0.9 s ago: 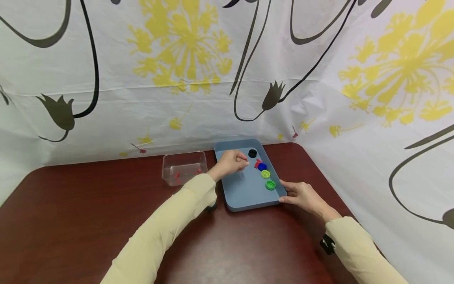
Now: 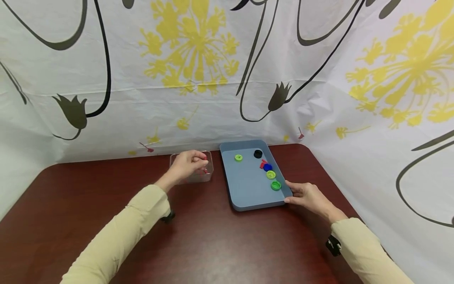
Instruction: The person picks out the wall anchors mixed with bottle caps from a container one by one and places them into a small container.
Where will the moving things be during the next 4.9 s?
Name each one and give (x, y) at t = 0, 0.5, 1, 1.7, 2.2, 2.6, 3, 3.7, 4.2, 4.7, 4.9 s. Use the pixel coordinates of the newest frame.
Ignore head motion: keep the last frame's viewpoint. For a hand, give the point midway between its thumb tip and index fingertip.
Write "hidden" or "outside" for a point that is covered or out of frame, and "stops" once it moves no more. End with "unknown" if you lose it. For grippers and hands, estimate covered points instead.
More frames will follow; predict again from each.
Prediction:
red wall anchor: (206, 161) (191, 162) (187, 168) hidden hidden (191, 179) stops
left hand: (212, 160) (196, 162) (192, 166) (233, 157) (250, 161) (259, 161) (262, 162) (265, 163) stops

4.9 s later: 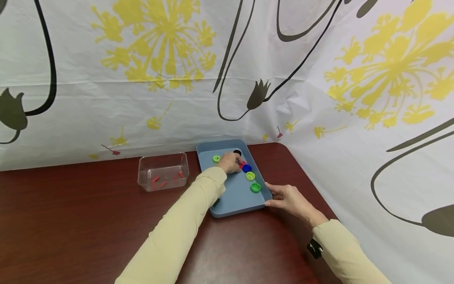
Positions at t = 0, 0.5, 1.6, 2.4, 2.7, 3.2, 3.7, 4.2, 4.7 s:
red wall anchor: (240, 166) (239, 167) (238, 166) (229, 173) (226, 174) (211, 167) (180, 161) (164, 163) (160, 170)
left hand: (245, 167) (242, 171) (243, 165) (235, 173) (232, 174) (216, 167) (184, 160) (169, 162) (166, 167)

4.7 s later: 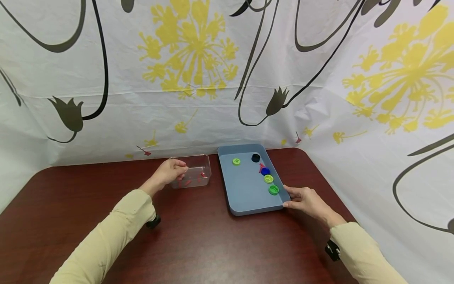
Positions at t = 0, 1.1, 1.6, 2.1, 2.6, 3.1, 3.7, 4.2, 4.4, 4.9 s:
left hand: (190, 166) (199, 163) (241, 160) (260, 161) (262, 168) (263, 170) stops

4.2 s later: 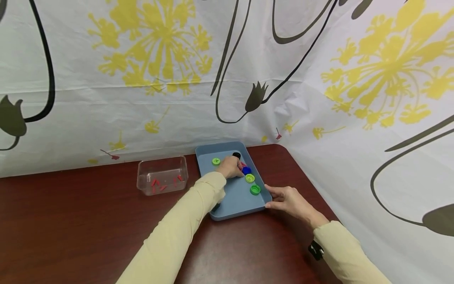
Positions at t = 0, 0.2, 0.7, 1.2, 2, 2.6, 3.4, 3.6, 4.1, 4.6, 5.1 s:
red wall anchor: (240, 168) (241, 168) (242, 166) (239, 163) (218, 165) (183, 163) (160, 170) (157, 172) hidden hidden hidden
left hand: (246, 174) (246, 175) (245, 174) (244, 163) (223, 165) (189, 163) (164, 169) (163, 171) (169, 168) (218, 154) (240, 152)

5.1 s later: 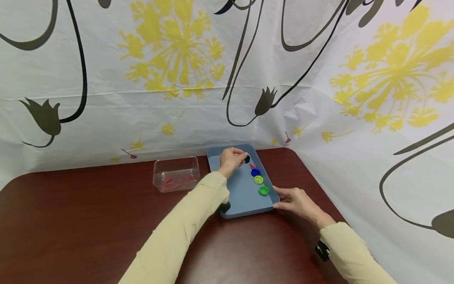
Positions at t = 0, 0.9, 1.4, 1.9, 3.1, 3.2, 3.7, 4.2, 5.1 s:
left hand: (249, 154) (252, 163) (254, 167) stops

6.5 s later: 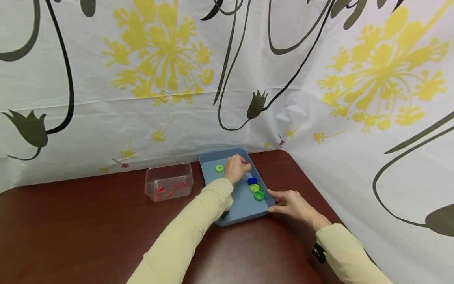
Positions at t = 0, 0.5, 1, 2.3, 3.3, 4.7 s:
red wall anchor: (245, 163) (241, 162) (234, 160) (182, 164) (177, 172) hidden
left hand: (252, 165) (250, 164) (240, 162) (189, 165) (183, 173) (208, 159)

